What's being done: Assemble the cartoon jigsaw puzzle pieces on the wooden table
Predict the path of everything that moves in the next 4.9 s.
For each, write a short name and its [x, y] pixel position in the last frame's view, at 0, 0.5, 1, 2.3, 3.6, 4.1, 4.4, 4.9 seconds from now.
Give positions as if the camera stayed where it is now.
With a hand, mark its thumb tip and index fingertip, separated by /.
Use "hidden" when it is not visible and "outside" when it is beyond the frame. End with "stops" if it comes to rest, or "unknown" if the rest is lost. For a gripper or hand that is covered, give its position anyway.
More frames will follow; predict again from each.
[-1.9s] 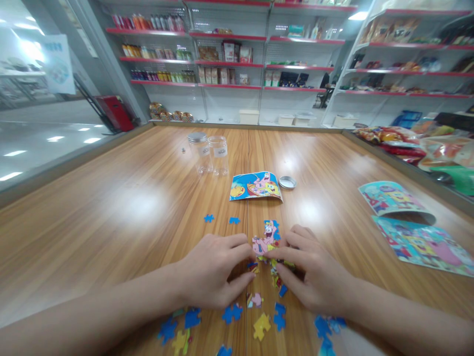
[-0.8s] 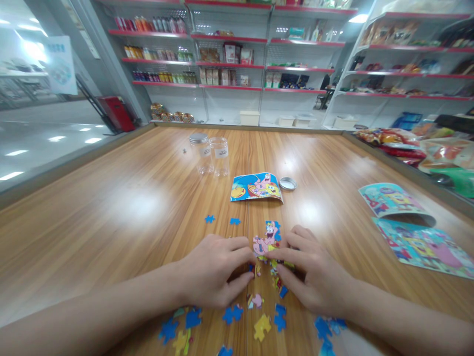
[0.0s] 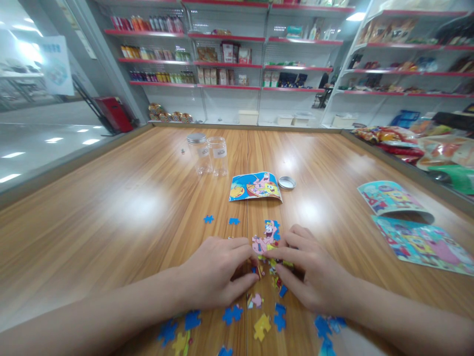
blue and pink jigsaw piece: hidden hidden outside outside outside [298, 318] [286, 287] [271, 248]
left hand: [254, 276]/[255, 268] [254, 281]/[260, 271] [249, 279]/[254, 276] [244, 276]/[249, 277] [246, 273]/[249, 276] [245, 273]/[249, 276] [246, 273]/[252, 276] [247, 272]/[269, 267]
right hand: [281, 265]/[263, 257] [281, 264]/[266, 258] [299, 251]/[293, 263] [322, 314]/[310, 294] [331, 355]/[316, 298] outside outside [275, 247]/[275, 251]

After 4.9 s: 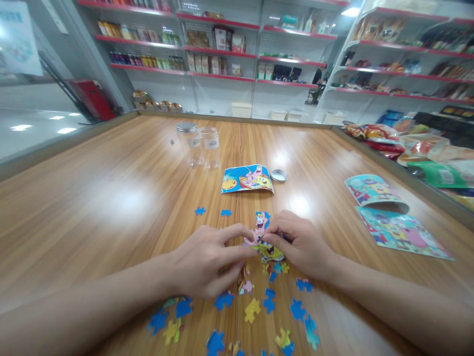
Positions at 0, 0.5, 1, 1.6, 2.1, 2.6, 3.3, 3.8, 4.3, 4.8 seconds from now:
blue and pink jigsaw piece: [262, 237] [264, 228] [262, 231] [258, 224] [257, 224] [256, 227] [259, 222] [259, 217] [250, 226] [246, 228]
left hand: [239, 260]/[260, 255] [240, 256]/[259, 253] [238, 253]/[253, 250] [237, 254]/[252, 251] [237, 253]/[252, 249] [237, 254]/[253, 250] [237, 261]/[260, 258] [232, 243]/[253, 236] [239, 233]/[248, 231] [237, 229]/[241, 227]
right hand: [266, 236]/[266, 240] [268, 227]/[268, 231] [269, 225]/[260, 226] [263, 222]/[255, 220] [262, 222]/[256, 221] [260, 225]/[255, 226] [261, 220]/[256, 217] [264, 214]/[254, 213] [256, 229]/[249, 224] [254, 230]/[248, 223]

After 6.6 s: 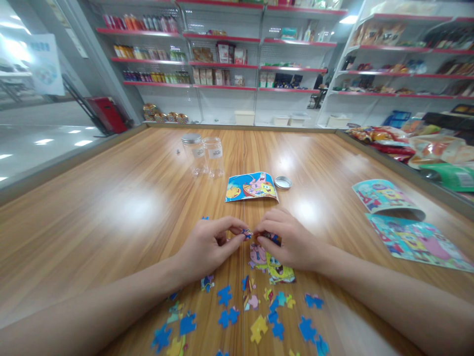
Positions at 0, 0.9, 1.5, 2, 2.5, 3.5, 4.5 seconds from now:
blue and pink jigsaw piece: [248, 234] [250, 240] [247, 234] [251, 236] [256, 230] [251, 224] [254, 228]
left hand: [243, 238]/[247, 232] [245, 245]/[253, 236] [245, 240]/[244, 231] [246, 240]/[249, 232] [241, 242]/[249, 243] [241, 243]/[251, 242] [243, 241]/[253, 238]
right hand: [262, 238]/[258, 238] [258, 242]/[263, 244] [258, 238]/[255, 233] [259, 236]/[260, 238] [264, 229]/[265, 233] [257, 229]/[251, 220] [259, 222]/[259, 231]

